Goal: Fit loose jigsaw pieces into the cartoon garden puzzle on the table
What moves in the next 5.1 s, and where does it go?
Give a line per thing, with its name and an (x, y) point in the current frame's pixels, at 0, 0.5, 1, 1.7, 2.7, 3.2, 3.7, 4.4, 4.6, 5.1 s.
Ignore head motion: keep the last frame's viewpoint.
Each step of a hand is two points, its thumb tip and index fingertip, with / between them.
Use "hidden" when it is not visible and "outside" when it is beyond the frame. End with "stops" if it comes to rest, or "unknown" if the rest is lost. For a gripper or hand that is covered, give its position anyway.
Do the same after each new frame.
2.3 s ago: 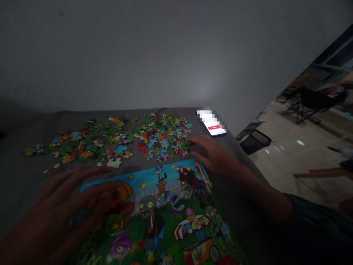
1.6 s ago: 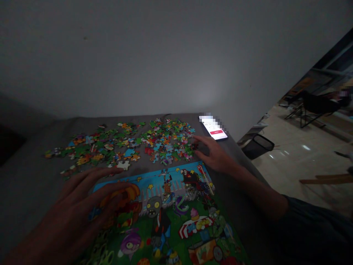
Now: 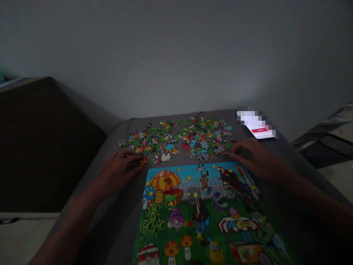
pink and purple jigsaw piece: (227, 155) (228, 157) (233, 167) outside outside hidden hidden hidden hidden hidden
green jigsaw piece: hidden (230, 147) (230, 147) (230, 147) (230, 147) (230, 147) (230, 147) (231, 147) (233, 148) (225, 181)
left hand: (140, 164)/(142, 158) (140, 159)/(143, 154) (153, 162)/(155, 154) (164, 167)/(165, 159) (160, 166)/(162, 158) (155, 164)/(160, 158) (159, 158)/(161, 149) (157, 155)/(153, 142) (158, 157)/(154, 143) (161, 162)/(165, 151)
right hand: (228, 154)/(230, 154) (231, 157)/(222, 153) (233, 169)/(233, 167) outside outside outside (238, 146)/(229, 139) (233, 151)/(223, 141) (235, 151)/(225, 143) (227, 181)/(221, 182)

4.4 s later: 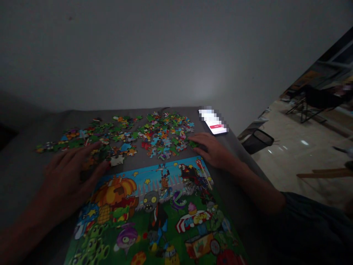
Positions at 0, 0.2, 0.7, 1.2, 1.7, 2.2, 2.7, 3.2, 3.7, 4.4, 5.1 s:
green jigsaw piece: (192, 144) (194, 145) (184, 181) (176, 192) (155, 218) (139, 212) (117, 249) (109, 251) (114, 240) (115, 237) (152, 264)
left hand: (104, 161)/(101, 145) (106, 164)/(103, 146) (108, 171)/(115, 156) (126, 194)/(132, 178) (151, 220)/(158, 199) (137, 219)/(139, 208) (119, 249)/(121, 245) (113, 243)/(115, 248) (120, 226)/(123, 232) (110, 259)/(132, 224) outside/(151, 246)
right hand: (194, 148)/(186, 139) (196, 148)/(187, 141) (185, 181)/(180, 184) (173, 193)/(166, 190) (159, 219)/(148, 218) (177, 205)/(161, 199) (183, 187)/(173, 185) (183, 188)/(173, 186) (184, 190)/(171, 189) (181, 193)/(169, 193) (176, 225)/(162, 218)

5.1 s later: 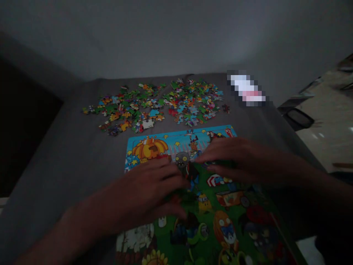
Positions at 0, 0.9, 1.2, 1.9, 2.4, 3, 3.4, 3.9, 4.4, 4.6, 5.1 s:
green jigsaw piece: (188, 200) (179, 259) (180, 261) (174, 264) (174, 262) (175, 263) (176, 262) hidden hidden hidden hidden
blue-gray patterned jigsaw piece: (191, 123) (191, 123) (191, 123) (191, 123) (191, 123) (191, 123) (191, 123) (191, 123) (191, 123) (190, 125) (201, 127)
left hand: (183, 208)/(186, 189) (160, 154)/(165, 149) (161, 155)/(165, 150) (162, 157)/(166, 152) (161, 156)/(167, 152) (161, 156)/(167, 151) (154, 150)/(159, 145) (136, 134)/(140, 129) (140, 140)/(145, 131) (143, 140)/(148, 133) (147, 141)/(153, 135)
right hand: (210, 175)/(195, 169) outside/(189, 257) outside/(188, 259) outside outside (204, 264)/outside (207, 264)/(181, 258) (216, 131)/(207, 126) (200, 124)/(194, 116) (196, 124)/(192, 122) (203, 129)/(198, 131)

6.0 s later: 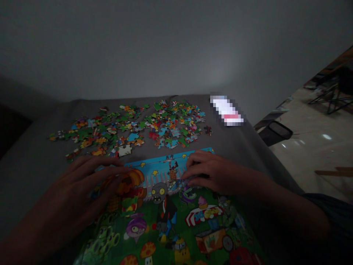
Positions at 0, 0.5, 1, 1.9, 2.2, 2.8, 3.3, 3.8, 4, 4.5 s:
left hand: (117, 180)/(129, 172) (116, 180)/(129, 173) (113, 182)/(129, 173) (118, 181)/(130, 175) (115, 182)/(128, 174) (107, 175)/(116, 164) (110, 157)/(115, 145) (115, 159)/(114, 149) (112, 158)/(115, 150) (112, 158)/(110, 151)
right hand: (188, 182)/(181, 181) (187, 181)/(181, 181) (187, 182)/(180, 180) (186, 181)/(179, 182) (186, 182)/(178, 181) (197, 144)/(189, 139) (195, 146)/(189, 138) (195, 149)/(186, 144) (196, 149)/(186, 145) (195, 151)/(187, 148)

